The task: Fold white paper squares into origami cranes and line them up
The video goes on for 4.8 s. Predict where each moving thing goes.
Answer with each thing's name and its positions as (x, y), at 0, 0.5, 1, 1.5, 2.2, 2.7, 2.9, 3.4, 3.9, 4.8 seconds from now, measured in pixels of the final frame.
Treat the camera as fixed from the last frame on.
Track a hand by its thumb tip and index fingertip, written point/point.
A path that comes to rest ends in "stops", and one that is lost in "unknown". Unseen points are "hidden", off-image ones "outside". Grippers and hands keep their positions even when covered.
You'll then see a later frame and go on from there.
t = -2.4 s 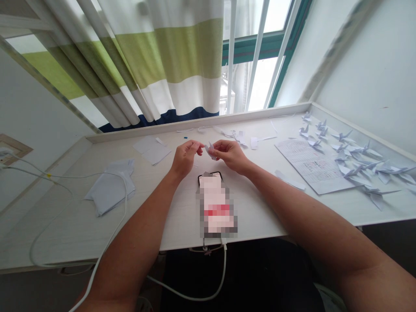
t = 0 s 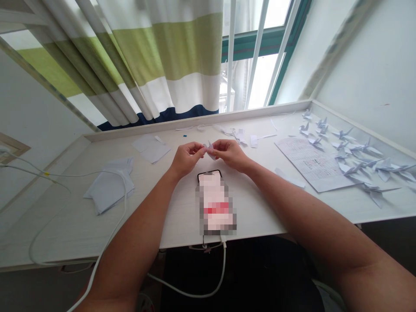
white origami crane: (209, 149) (207, 149) (216, 146) (326, 131) (329, 141) hidden hidden hidden hidden (338, 155)
white paper square: (109, 188) (109, 188) (109, 188) (109, 188) (109, 188) (109, 188) (109, 188) (101, 185) (113, 149) (217, 141)
left hand: (208, 148)/(205, 150) (207, 147)/(204, 151) (214, 147)/(211, 151) (316, 134)/(311, 139) (314, 145)/(313, 147) (148, 152)/(152, 153) (99, 182)/(102, 179) (107, 202)/(114, 190) (90, 145)/(110, 148) (208, 138)/(206, 145)
right hand: (206, 151)/(210, 152) (209, 154)/(208, 147) (218, 143)/(218, 145) (329, 139)/(319, 139) (339, 140)/(327, 139) (170, 156)/(164, 157) (125, 193)/(114, 185) (124, 192)/(121, 196) (108, 132)/(113, 129) (226, 139)/(227, 140)

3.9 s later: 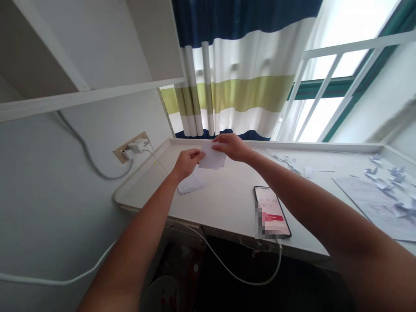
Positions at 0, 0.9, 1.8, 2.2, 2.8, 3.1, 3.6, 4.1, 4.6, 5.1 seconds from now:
white paper square: (212, 156) (276, 165) (279, 172) (281, 174) (288, 177) (290, 179) stops
left hand: (207, 152)/(206, 154) (269, 162)/(263, 166) (270, 166)/(264, 166) (278, 168)/(270, 164) (283, 178)/(278, 180) (286, 180)/(280, 182) (287, 181)/(281, 183) (286, 178)/(279, 180) (286, 179)/(281, 182) (287, 180)/(282, 183)
right hand: (213, 146)/(213, 144) (287, 166)/(284, 167) (296, 167)/(292, 167) (284, 173)/(280, 175) (289, 164)/(288, 171) (292, 162)/(289, 166) (292, 161)/(292, 168) (292, 163)/(288, 169) (291, 163)/(288, 170) (294, 160)/(292, 164)

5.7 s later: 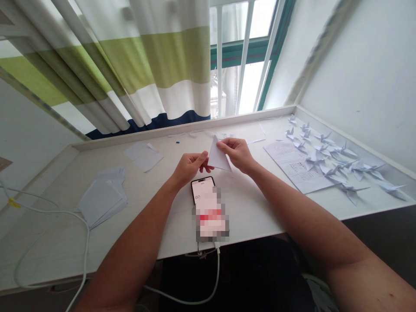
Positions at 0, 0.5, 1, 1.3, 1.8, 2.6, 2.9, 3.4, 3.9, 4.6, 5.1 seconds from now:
white paper square: (218, 157) (218, 157) (215, 155) (212, 152) (210, 150) (205, 147) (204, 145) (200, 143) (208, 151) (218, 162) (215, 158)
left hand: (212, 151)/(211, 167) (213, 160)/(209, 166) (211, 155)/(209, 162) (209, 153)/(208, 161) (208, 153)/(207, 159) (204, 149)/(201, 156) (203, 148)/(200, 154) (197, 145)/(197, 150) (206, 154)/(203, 160) (215, 163)/(208, 171) (212, 159)/(208, 166)
right hand: (216, 142)/(218, 148) (216, 142)/(217, 149) (214, 143)/(215, 154) (213, 145)/(216, 158) (211, 150)/(215, 161) (212, 151)/(219, 161) (213, 147)/(218, 157) (221, 135)/(218, 147) (213, 148)/(214, 156) (218, 139)/(219, 145) (217, 141)/(218, 149)

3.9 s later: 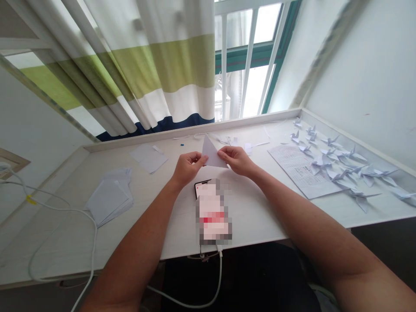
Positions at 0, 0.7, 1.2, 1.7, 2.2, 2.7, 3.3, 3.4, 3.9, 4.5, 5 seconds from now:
white paper square: (212, 153) (221, 165) (219, 161) (213, 151) (204, 151) (209, 146) (211, 149) (211, 150) (213, 163) (213, 150) (218, 157)
left hand: (209, 157)/(207, 163) (218, 166)/(211, 174) (215, 162)/(211, 169) (209, 152)/(207, 162) (206, 153)/(202, 162) (198, 146)/(193, 154) (202, 151)/(200, 150) (201, 151)/(200, 148) (205, 159)/(205, 152) (211, 156)/(210, 157) (216, 163)/(212, 153)
right hand: (216, 151)/(218, 158) (221, 142)/(222, 148) (221, 144)/(221, 152) (222, 143)/(220, 139) (212, 153)/(212, 157) (221, 143)/(226, 146) (221, 146)/(221, 144) (222, 146)/(221, 144) (216, 154)/(219, 150) (214, 149)/(211, 153) (218, 148)/(217, 150)

